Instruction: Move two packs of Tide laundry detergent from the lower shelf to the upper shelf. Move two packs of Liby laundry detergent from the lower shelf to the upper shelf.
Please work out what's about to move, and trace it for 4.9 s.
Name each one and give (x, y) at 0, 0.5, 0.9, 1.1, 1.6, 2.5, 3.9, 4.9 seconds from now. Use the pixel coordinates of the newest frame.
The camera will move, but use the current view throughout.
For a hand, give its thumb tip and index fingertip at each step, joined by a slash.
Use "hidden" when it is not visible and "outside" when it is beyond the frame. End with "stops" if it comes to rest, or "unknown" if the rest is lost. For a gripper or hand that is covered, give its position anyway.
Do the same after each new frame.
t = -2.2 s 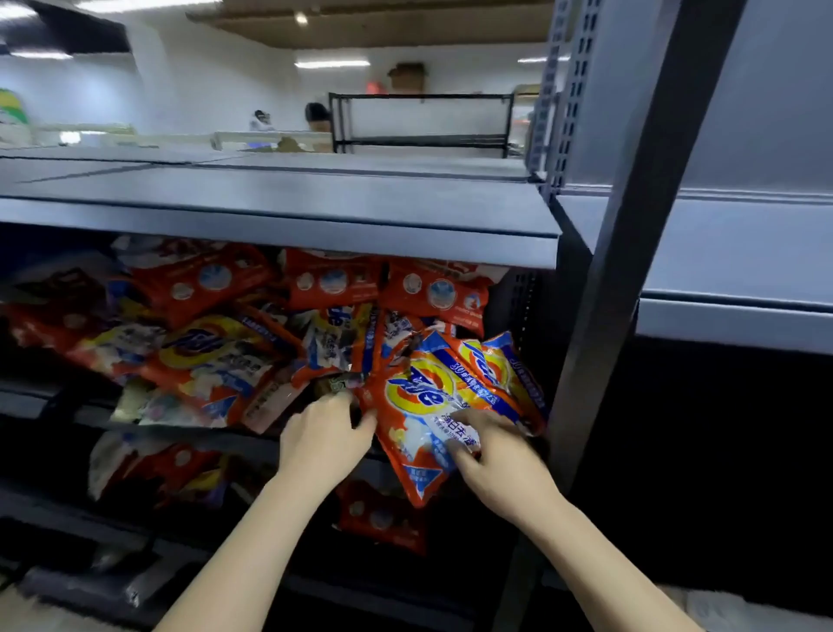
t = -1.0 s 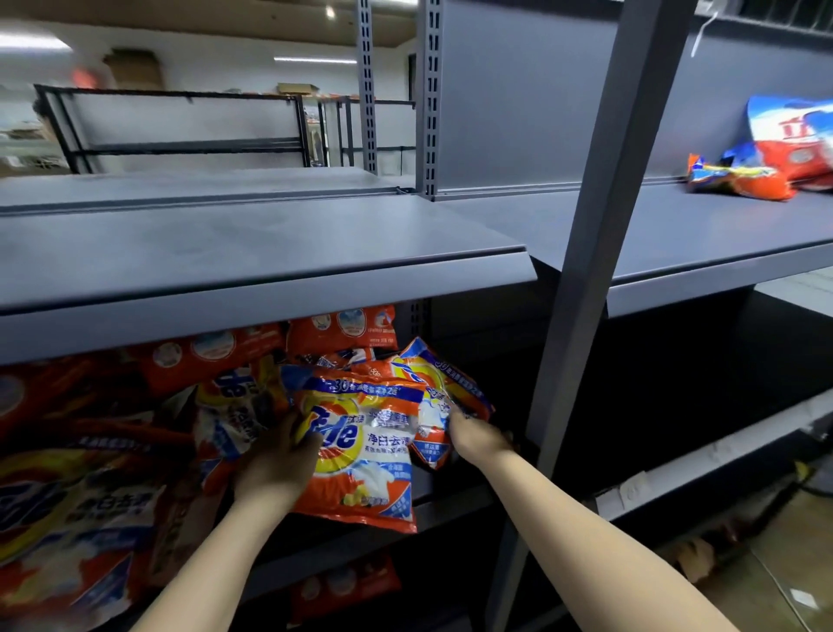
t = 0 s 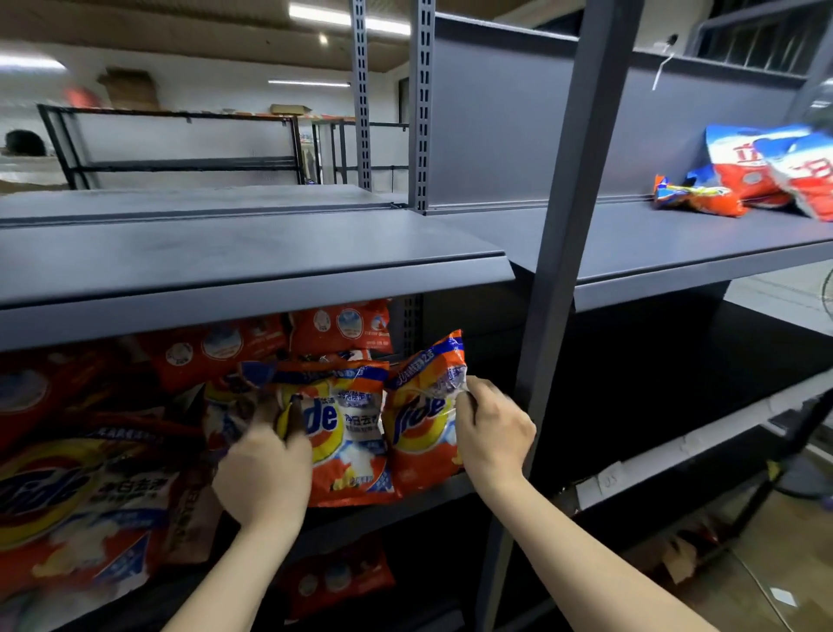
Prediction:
orange Tide detergent pack: (332, 434) (418, 459) (575, 434) (657, 384) (752, 262) (650, 170) (654, 182) (654, 182)
orange Tide detergent pack: (427, 417) (600, 448) outside outside outside outside (832, 192) outside
left hand: (286, 414)/(277, 425) (402, 428)/(391, 460) (625, 405)/(607, 441) (746, 340)/(731, 387) (827, 194)/(810, 230) (711, 119)/(685, 134) (746, 176)/(729, 180) (727, 355)/(716, 373)
right hand: (468, 391)/(462, 403) (681, 400)/(666, 425) outside outside outside outside (800, 196)/(787, 183) (785, 347)/(767, 332)

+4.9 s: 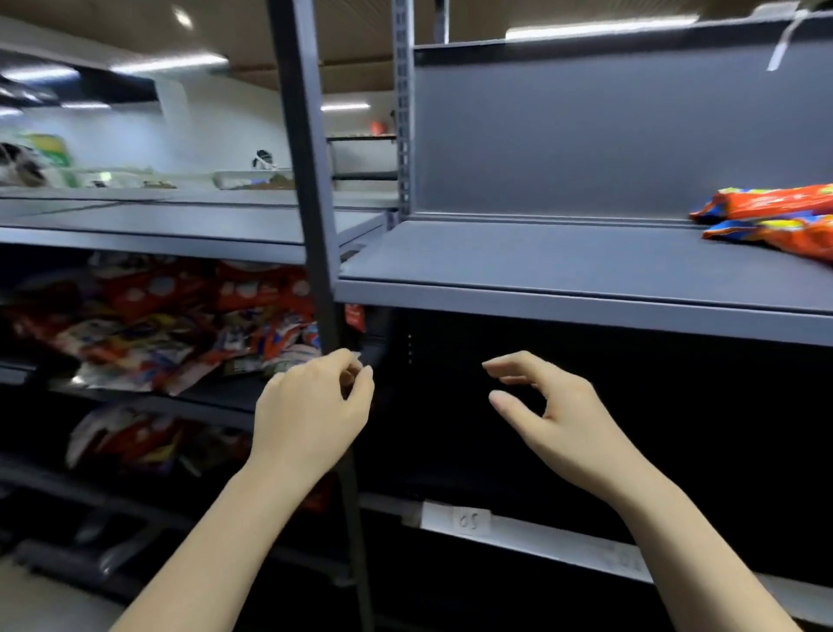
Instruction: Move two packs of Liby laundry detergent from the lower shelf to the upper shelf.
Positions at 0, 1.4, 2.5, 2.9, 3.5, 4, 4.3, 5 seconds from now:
red and white Liby detergent pack: (247, 287) (247, 287) hidden hidden (203, 298) (153, 316) (142, 342) (251, 336)
red and white Liby detergent pack with blue top: (302, 289) (302, 289) hidden hidden (273, 307) (237, 328) (213, 358) (408, 416)
left hand: (368, 363)/(362, 378) (181, 329)/(173, 333) unknown
right hand: (491, 395)/(478, 371) (270, 344)/(280, 329) unknown

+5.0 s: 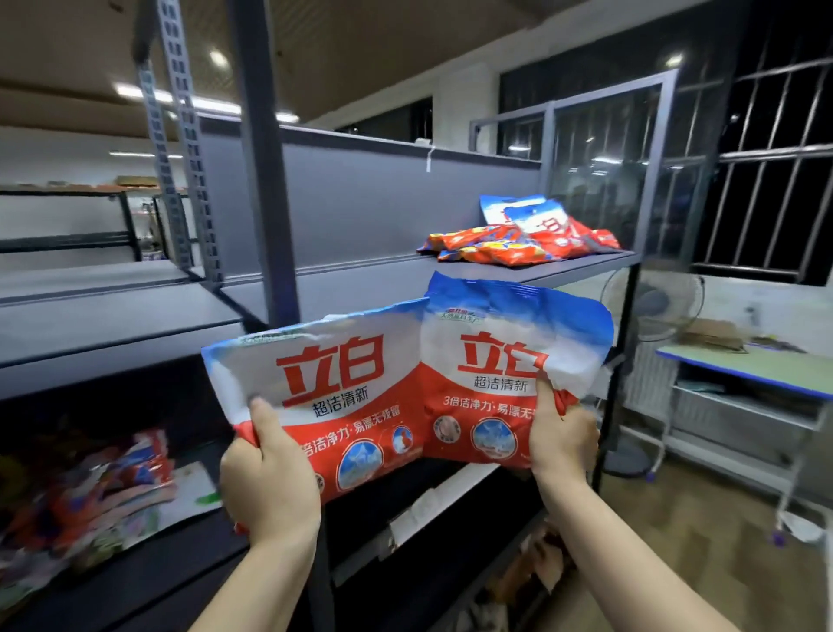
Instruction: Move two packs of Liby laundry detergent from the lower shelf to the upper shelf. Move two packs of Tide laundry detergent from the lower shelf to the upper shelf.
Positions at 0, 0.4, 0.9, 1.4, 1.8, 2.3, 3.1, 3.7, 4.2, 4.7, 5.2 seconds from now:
red and white Liby detergent pack: (328, 404) (486, 298) (539, 220) (547, 189) (546, 194) (541, 214) (535, 217) stops
red and white Liby detergent pack with blue top: (510, 371) (636, 316) (706, 284) (695, 251) (673, 227) (604, 179) (569, 209) stops
left hand: (249, 400)/(286, 437) (447, 292)/(463, 318) (514, 211)/(525, 231) (533, 183)/(533, 192) (536, 188)/(528, 199) (568, 213)/(539, 207) (552, 215)/(534, 216) (570, 226)/(566, 231) (575, 258)/(569, 264) (544, 339)/(544, 348) (470, 459)/(476, 473)
right hand: (544, 372)/(538, 412) (674, 316)/(665, 342) (738, 281)/(727, 308) (718, 247)/(710, 267) (694, 226)/(687, 236) (630, 181)/(625, 191) (582, 216)/(576, 212) (601, 233)/(596, 230) (603, 269)/(595, 262) (572, 338)/(556, 329) (512, 408)/(489, 400)

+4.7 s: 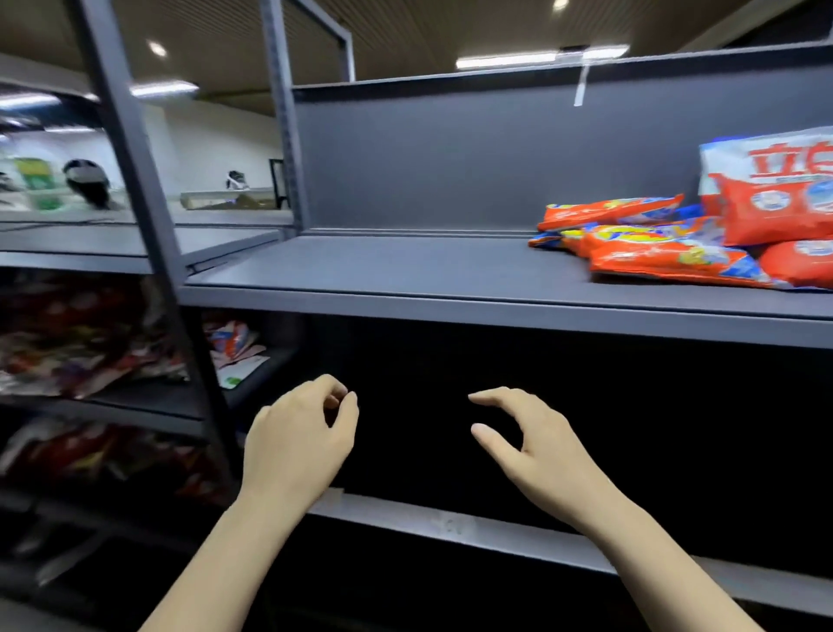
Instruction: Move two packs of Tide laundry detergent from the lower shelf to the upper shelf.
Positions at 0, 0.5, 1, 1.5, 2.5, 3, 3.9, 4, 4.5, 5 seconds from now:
orange Tide detergent pack: hidden (60, 358) (60, 358) (60, 358) (53, 355) (78, 361) (34, 340) (26, 340) outside (22, 335)
orange Tide detergent pack: hidden hidden (154, 335) (154, 335) (148, 333) (153, 332) (95, 346) (77, 350) outside (17, 444)
left hand: (352, 391)/(349, 404) (117, 445)/(118, 461) outside outside (31, 356)/(34, 357) (67, 352)/(59, 338) (7, 320)/(23, 325) outside/(18, 317) outside outside/(37, 302)
right hand: (472, 427)/(462, 396) (260, 445)/(254, 421) (126, 422)/(127, 407) (108, 392)/(120, 379) (132, 350)/(160, 358) (145, 347)/(154, 351) (100, 341)/(106, 346) (77, 345)/(86, 349) outside outside

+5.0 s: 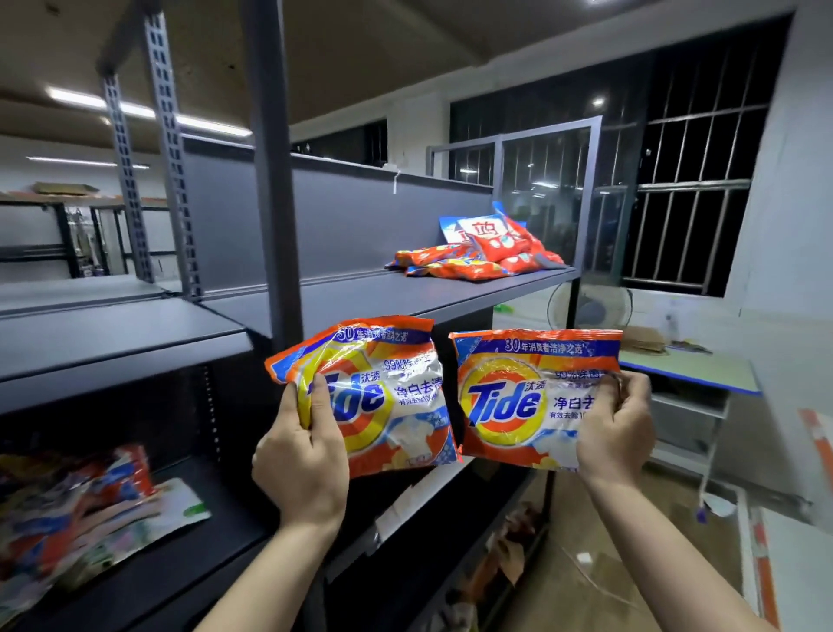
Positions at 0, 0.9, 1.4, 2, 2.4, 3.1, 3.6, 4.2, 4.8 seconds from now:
orange Tide detergent pack: (371, 397) (436, 239) (432, 245) (431, 275) (415, 276) stops
orange Tide detergent pack: (534, 397) (574, 301) (556, 270) (443, 225) (424, 243) (424, 239) (424, 239) (424, 239) hidden
left hand: (314, 378)/(319, 376) (439, 217)/(430, 228) (433, 224)/(418, 225) (476, 260)/(457, 256) (457, 261)/(432, 258) (452, 255)/(446, 262) (458, 280)/(444, 283) (404, 418)/(383, 423) (211, 555)/(184, 574)
right hand: (613, 375)/(605, 383) (634, 279)/(627, 283) (602, 247)/(598, 251) (498, 218)/(497, 213) (465, 247)/(457, 239) (486, 256)/(477, 250) (497, 289)/(488, 281) (458, 391)/(439, 381) (321, 505)/(291, 495)

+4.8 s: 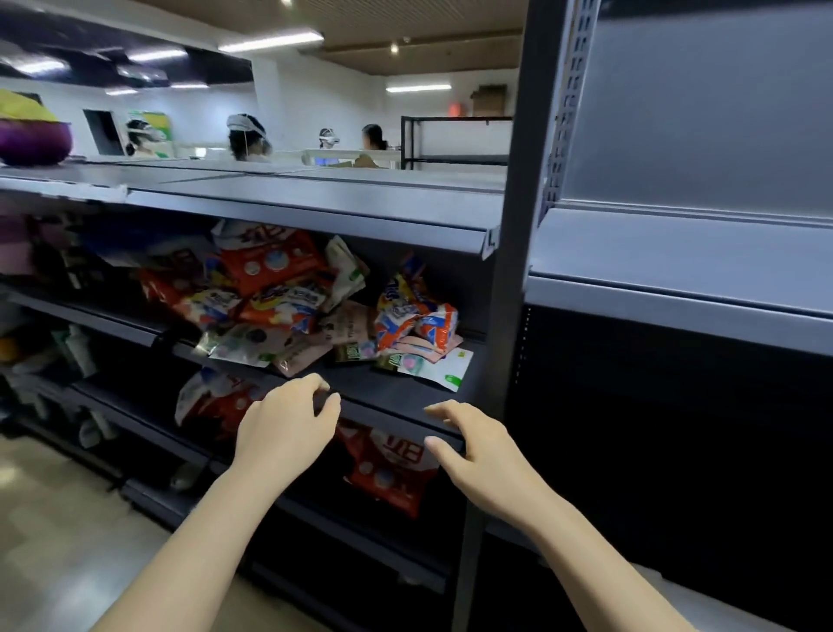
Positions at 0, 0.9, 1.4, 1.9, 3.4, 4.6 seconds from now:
orange Tide detergent pack: (401, 306) (401, 306) (401, 309) (405, 317) (353, 333) (738, 248)
orange Tide detergent pack: (436, 326) (436, 326) (433, 317) (427, 312) (415, 339) outside
right hand: (426, 433)/(420, 403) (418, 338)/(436, 331) (416, 318)/(454, 307) (441, 316)/(436, 304) (438, 322)/(424, 342) outside

